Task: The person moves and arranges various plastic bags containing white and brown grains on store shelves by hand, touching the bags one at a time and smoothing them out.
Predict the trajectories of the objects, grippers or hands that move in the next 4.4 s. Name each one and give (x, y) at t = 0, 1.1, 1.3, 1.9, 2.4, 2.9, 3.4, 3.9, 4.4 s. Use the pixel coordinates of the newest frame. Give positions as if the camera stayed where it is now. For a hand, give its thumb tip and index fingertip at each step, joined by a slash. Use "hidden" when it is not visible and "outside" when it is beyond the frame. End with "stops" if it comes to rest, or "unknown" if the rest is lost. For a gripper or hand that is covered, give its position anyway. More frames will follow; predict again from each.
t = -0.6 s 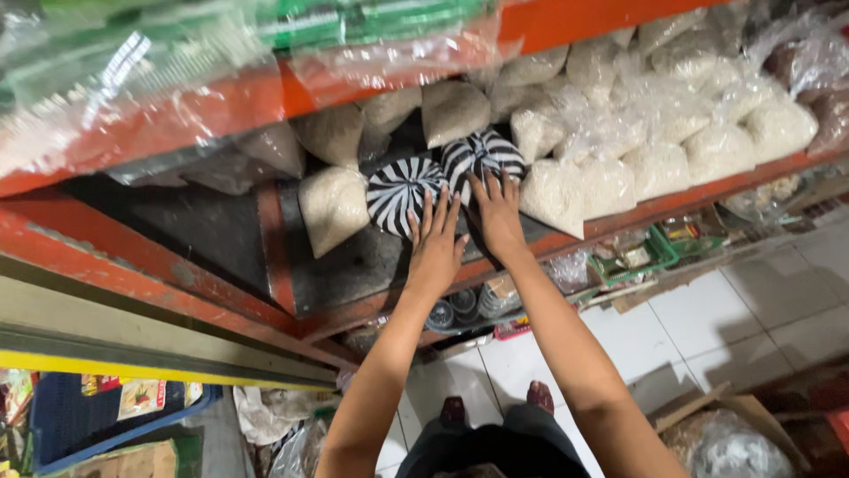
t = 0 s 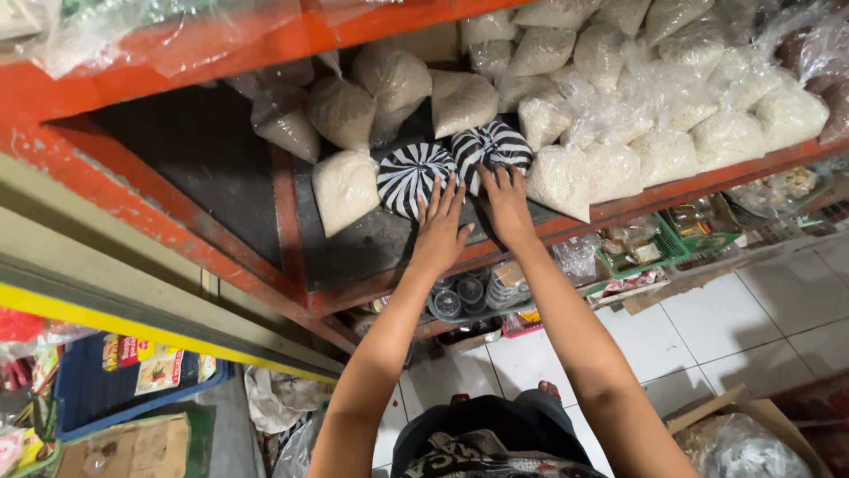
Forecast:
black-and-white striped bag: (491, 151) (491, 151) (488, 162) (476, 163) (481, 166) (492, 150) (507, 166) (438, 230) (446, 229)
black-and-white striped bag: (415, 178) (415, 178) (415, 178) (415, 178) (420, 182) (423, 181) (431, 165) (422, 165) (422, 165)
left hand: (471, 228)/(461, 185) (466, 222)/(457, 183) (468, 224)/(456, 185) (462, 218)/(452, 187) (434, 217)/(410, 184) (436, 232)/(397, 179) (441, 187)/(411, 151) (394, 237)/(395, 213) (447, 271)/(404, 207)
right hand: (485, 201)/(479, 164) (491, 216)/(482, 183) (481, 200)/(489, 174) (477, 168)/(488, 153) (499, 150)/(502, 137) (518, 127)/(519, 114) (533, 129)/(536, 119) (448, 202)/(451, 193) (458, 262)/(468, 193)

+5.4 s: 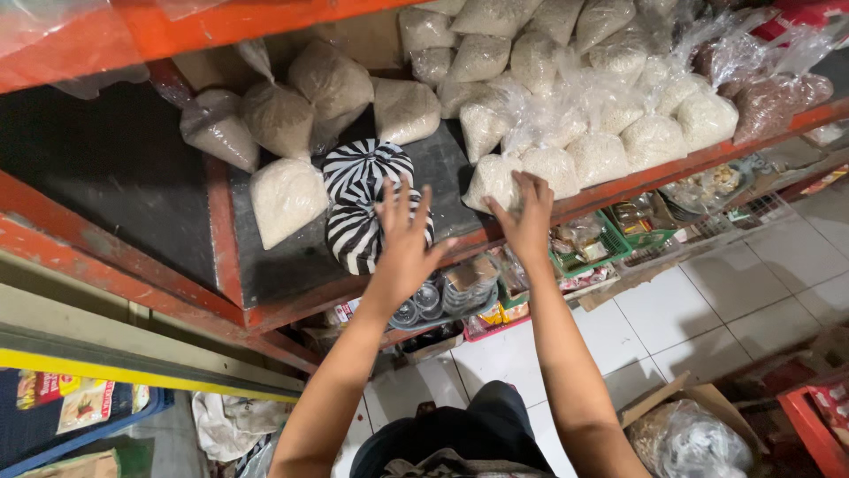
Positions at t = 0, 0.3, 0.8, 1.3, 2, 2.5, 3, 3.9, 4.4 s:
clear bag of white grains: (494, 183) (483, 183) (473, 185) (470, 161) (463, 160) (452, 153) (455, 159) stops
clear bag of white grains: (553, 170) (553, 170) (536, 176) (536, 179) (510, 176) (493, 170) (502, 175) stops
left hand: (456, 243)/(426, 190) (492, 213)/(453, 159) (465, 194)/(449, 169) (460, 160)/(441, 151) (464, 173)/(434, 153) (472, 183)/(454, 150) (463, 217)/(449, 186) (482, 226)/(495, 186) (488, 211)/(494, 171)
right hand: (494, 198)/(518, 172) (493, 213)/(498, 194) (527, 191)/(541, 168) (530, 198)/(566, 159) (507, 190)/(543, 156) (487, 185)/(496, 151) (496, 193)/(521, 157) (517, 213)/(530, 176) (512, 215)/(516, 170)

